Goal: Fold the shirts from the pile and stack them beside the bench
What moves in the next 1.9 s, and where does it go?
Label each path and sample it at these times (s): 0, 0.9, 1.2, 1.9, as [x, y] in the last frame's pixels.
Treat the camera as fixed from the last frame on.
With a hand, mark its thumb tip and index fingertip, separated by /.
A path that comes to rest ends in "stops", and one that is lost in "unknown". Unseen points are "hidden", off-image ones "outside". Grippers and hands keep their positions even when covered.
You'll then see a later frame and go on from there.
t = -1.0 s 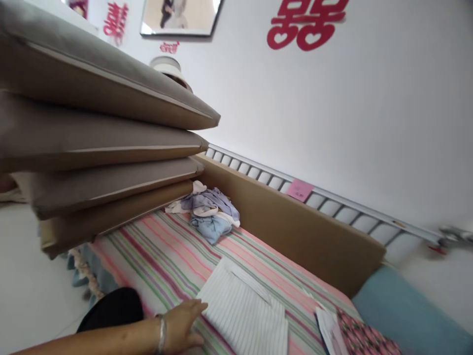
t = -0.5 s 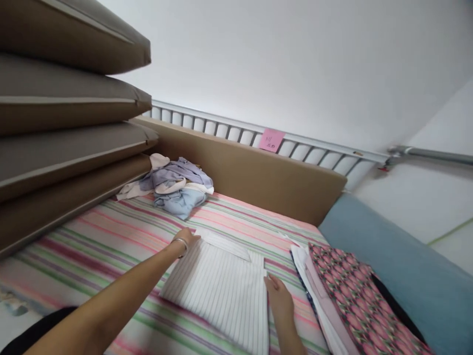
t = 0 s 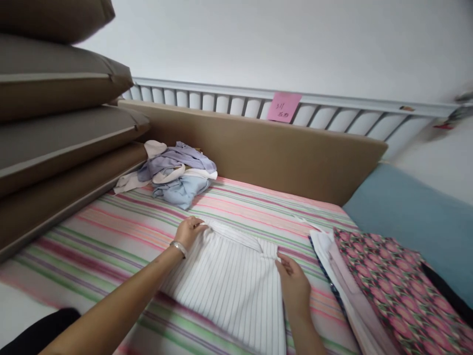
white pinstriped shirt: [231, 284] [224, 282] [214, 340] hidden
right hand: [276, 261]/[276, 255] [266, 308]/[259, 291] outside/[259, 336] unknown

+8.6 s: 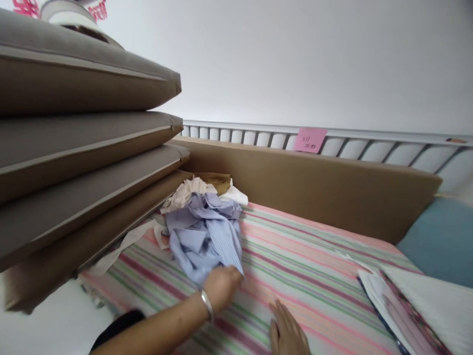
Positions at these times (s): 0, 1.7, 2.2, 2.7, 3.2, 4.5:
lavender-blue striped shirt: [207, 237] [231, 302] [232, 296] [224, 299] [226, 298] [221, 304]
left hand: [233, 285]/[236, 286] [168, 321]/[172, 304] [175, 332]/[170, 334] [170, 302]/[170, 297] [178, 298]/[179, 301] [171, 349]/[179, 348]
right hand: [271, 324]/[269, 306] outside [216, 329]/[225, 318] unknown

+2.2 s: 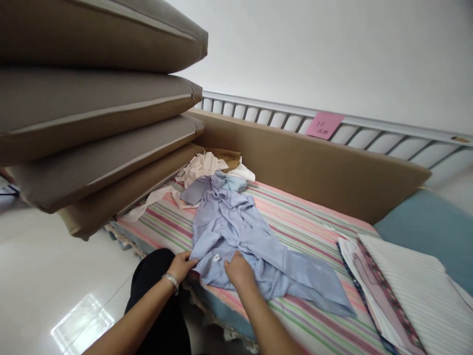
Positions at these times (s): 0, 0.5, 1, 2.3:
left hand: [200, 259]/[196, 260] [197, 240]/[197, 237] [201, 239]/[202, 241] [201, 266]/[206, 266]

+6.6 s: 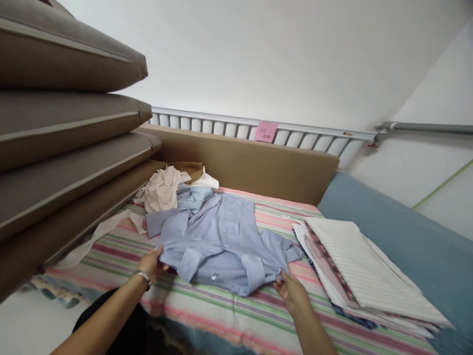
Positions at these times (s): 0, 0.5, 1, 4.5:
lavender-blue striped shirt: [218, 242] [222, 268] [221, 276] [235, 238]
right hand: [277, 269]/[283, 274] [285, 296]/[278, 297] unknown

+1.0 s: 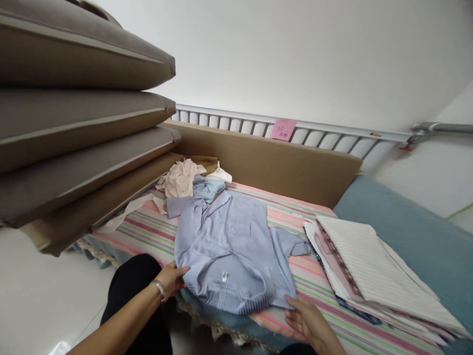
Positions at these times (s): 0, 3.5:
lavender-blue striped shirt: [231, 251] [245, 225]
left hand: [193, 267]/[188, 264] [219, 196]/[222, 195]

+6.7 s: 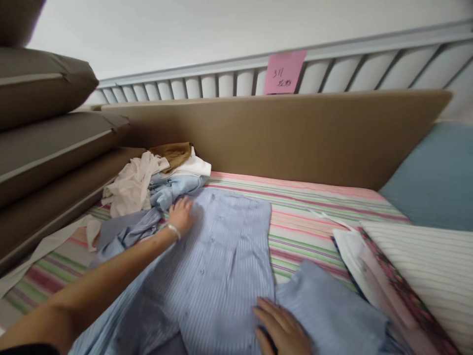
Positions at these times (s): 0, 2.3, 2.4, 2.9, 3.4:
lavender-blue striped shirt: [211, 276] outside hidden [123, 341] [166, 267]
left hand: [197, 218]/[195, 205] outside outside/[184, 307] [118, 295]/[151, 274] [126, 256]/[146, 246]
right hand: [266, 325]/[258, 308] [390, 252]/[367, 206] unknown

